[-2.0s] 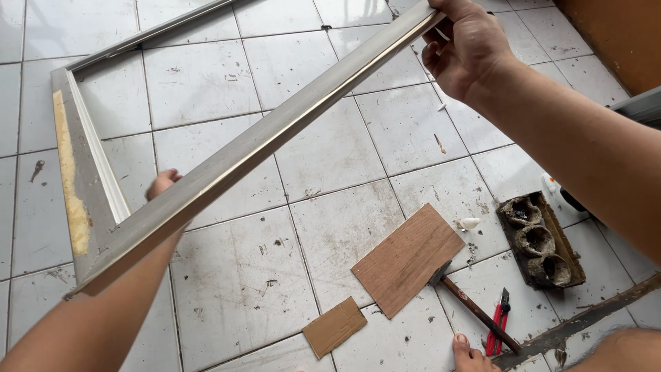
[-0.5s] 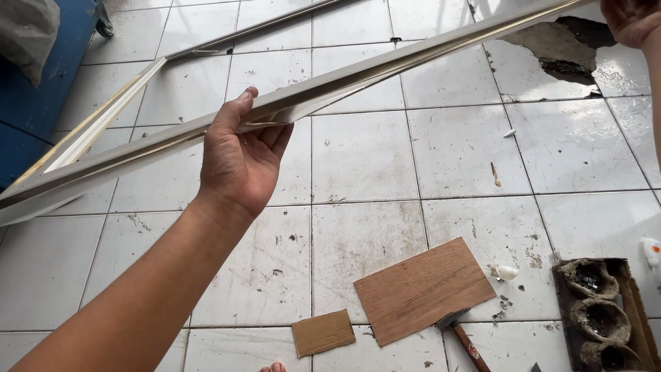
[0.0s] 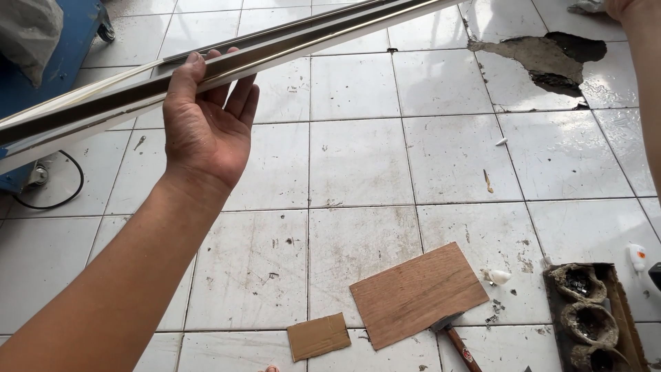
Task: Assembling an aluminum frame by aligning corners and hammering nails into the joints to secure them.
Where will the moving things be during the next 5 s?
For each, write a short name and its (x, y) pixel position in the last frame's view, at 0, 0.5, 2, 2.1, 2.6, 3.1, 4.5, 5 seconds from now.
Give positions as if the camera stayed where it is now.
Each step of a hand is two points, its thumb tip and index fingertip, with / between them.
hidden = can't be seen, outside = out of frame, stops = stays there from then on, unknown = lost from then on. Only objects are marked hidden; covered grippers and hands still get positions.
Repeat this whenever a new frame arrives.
silver rectangular frame: (268, 52) (258, 50) (428, 198) (418, 204) (418, 226) (405, 230) (437, 252) (421, 262)
left hand: (197, 63)/(209, 57) (104, 79)/(141, 77) (331, 183)/(350, 173) (329, 197)/(344, 183) (334, 226)/(341, 206) (321, 235)/(333, 214) (324, 242)/(330, 221) unknown

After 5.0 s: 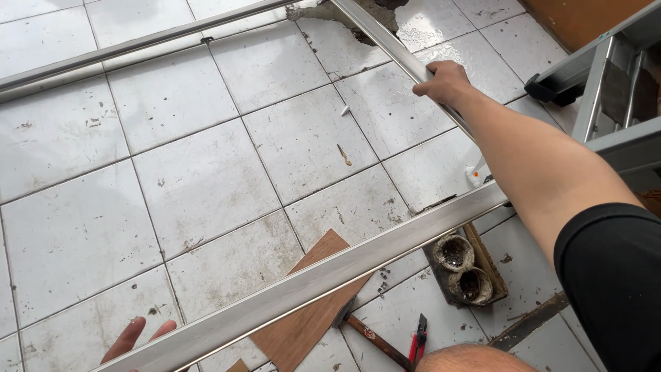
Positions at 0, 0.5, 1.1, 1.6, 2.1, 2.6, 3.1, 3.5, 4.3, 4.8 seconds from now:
silver rectangular frame: (320, 279) (319, 284) (232, 267) (170, 225) (179, 201) (165, 214) (135, 225) (112, 240) (41, 289) (25, 304)
right hand: (420, 94)/(424, 77) (424, 90)/(432, 67) (422, 90)/(438, 73) (429, 100)/(443, 95) (420, 110)/(435, 106) (408, 121)/(421, 118) (382, 137)/(403, 132) (352, 155)/(370, 154) (320, 181)/(351, 175) (317, 249)/(323, 251)

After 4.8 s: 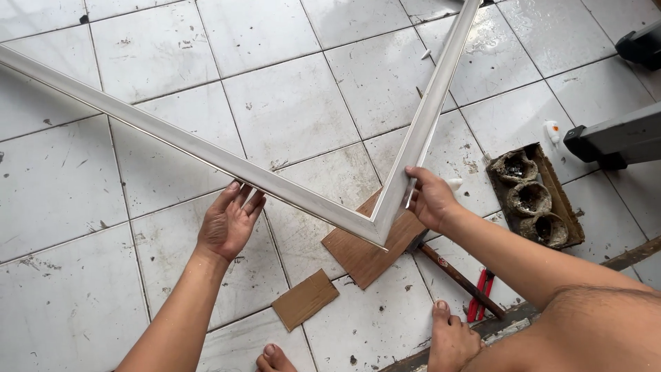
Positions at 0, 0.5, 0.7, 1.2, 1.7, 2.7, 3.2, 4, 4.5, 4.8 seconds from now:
silver rectangular frame: (207, 152) (198, 161) (199, 163) (228, 165) (244, 174) stops
small white glue bottle: (453, 184) (453, 184) (453, 184) (453, 184) (453, 184) (387, 250) (389, 248) (388, 252) (389, 254) (386, 243)
left hand: (235, 186)/(238, 176) (247, 196)/(246, 183) (253, 201)/(243, 189) (340, 261)/(355, 238) (359, 277)/(366, 249) (349, 268)/(362, 242) stops
right hand: (407, 168)/(408, 173) (373, 213)/(380, 230) (378, 208)/(386, 233) (389, 260)/(377, 240) (449, 211)/(479, 185) (385, 257)/(393, 254) (387, 255)/(393, 254) (387, 257)/(396, 259) (388, 259)/(397, 262) (384, 248)/(393, 250)

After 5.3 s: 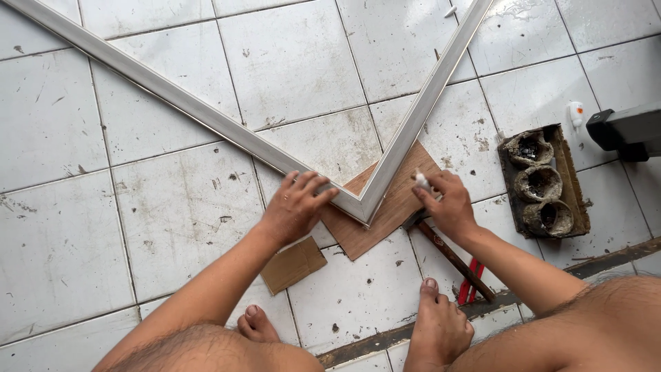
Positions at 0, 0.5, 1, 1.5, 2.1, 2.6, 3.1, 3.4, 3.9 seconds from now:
silver rectangular frame: (207, 116) (203, 114) (157, 65) outside hidden hidden hidden hidden hidden
small white glue bottle: (423, 183) (439, 173) stops
left hand: (318, 209)/(334, 191) (263, 157)/(279, 149) (270, 153)/(278, 124) outside outside outside outside outside outside
right hand: (415, 187)/(417, 185) (453, 190)/(466, 170) (429, 183)/(406, 138) (502, 52)/outside outside outside outside outside outside

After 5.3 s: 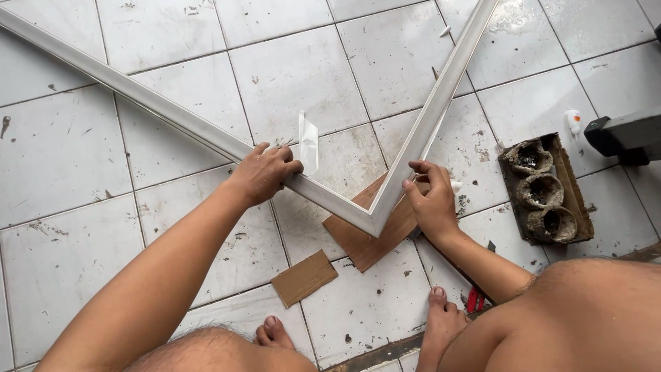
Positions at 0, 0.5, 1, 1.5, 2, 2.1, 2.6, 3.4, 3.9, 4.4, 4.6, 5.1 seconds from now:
silver rectangular frame: (207, 134) (214, 131) (218, 146) (223, 153) stops
wooden-handled hammer: (452, 269) (452, 269) (452, 269) (452, 269) (452, 269) (452, 269) hidden hidden hidden (431, 237) (394, 234) (387, 233)
small metal nail: hidden hidden hidden (468, 198) (462, 200) (429, 211) (367, 220) (365, 222) stops
left hand: (278, 185)/(296, 168) (282, 186)/(296, 171) (280, 191)/(297, 180) (334, 244)/(348, 230) (335, 256)/(358, 232) (338, 256)/(361, 230) (336, 265)/(361, 234) (335, 266)/(361, 234) (336, 267)/(363, 234) (344, 269)/(368, 237) (348, 271)/(370, 235) (350, 276)/(366, 238)
right hand: (404, 184)/(410, 165) (387, 193)/(384, 209) (425, 181)/(421, 203) (476, 205)/(471, 197) (466, 201)/(466, 201) (430, 209)/(431, 208) (375, 224)/(369, 220) (370, 223)/(365, 198) (398, 214)/(402, 199) (422, 244)/(431, 233) (398, 244)/(387, 224) (396, 244)/(379, 221)

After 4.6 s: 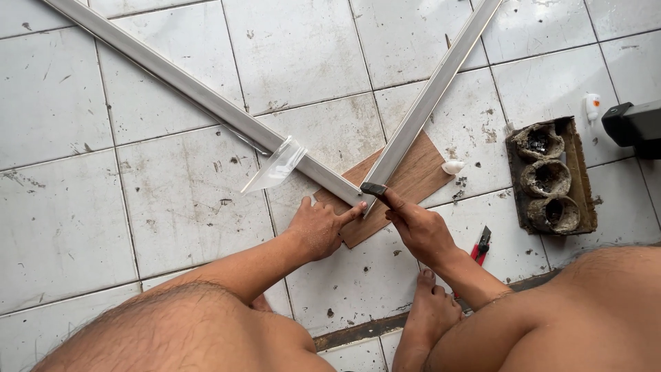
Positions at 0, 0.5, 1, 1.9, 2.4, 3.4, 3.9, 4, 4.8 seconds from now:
silver rectangular frame: (212, 102) (212, 102) (212, 102) (212, 102) (212, 102) (233, 80) (214, 56) stops
wooden-handled hammer: (388, 202) (378, 200) (367, 206) (370, 206) (405, 220) (453, 216) stops
small metal nail: hidden hidden hidden hidden hidden hidden hidden (462, 176) (372, 167)
left hand: (336, 236)/(362, 202) (338, 242)/(358, 205) (337, 241)/(357, 204) (336, 241)/(354, 206) (331, 224)/(356, 202) (330, 169)/(346, 157) (336, 203)/(354, 188) (335, 209)/(355, 193) (333, 212)/(360, 187)
right hand: (392, 212)/(382, 191) (389, 212)/(374, 186) (382, 215)/(365, 192) (382, 214)/(370, 188) (410, 217)/(421, 237) (447, 201)/(445, 206) (471, 182)/(469, 173) (470, 181)/(468, 174) (377, 167)/(375, 165)

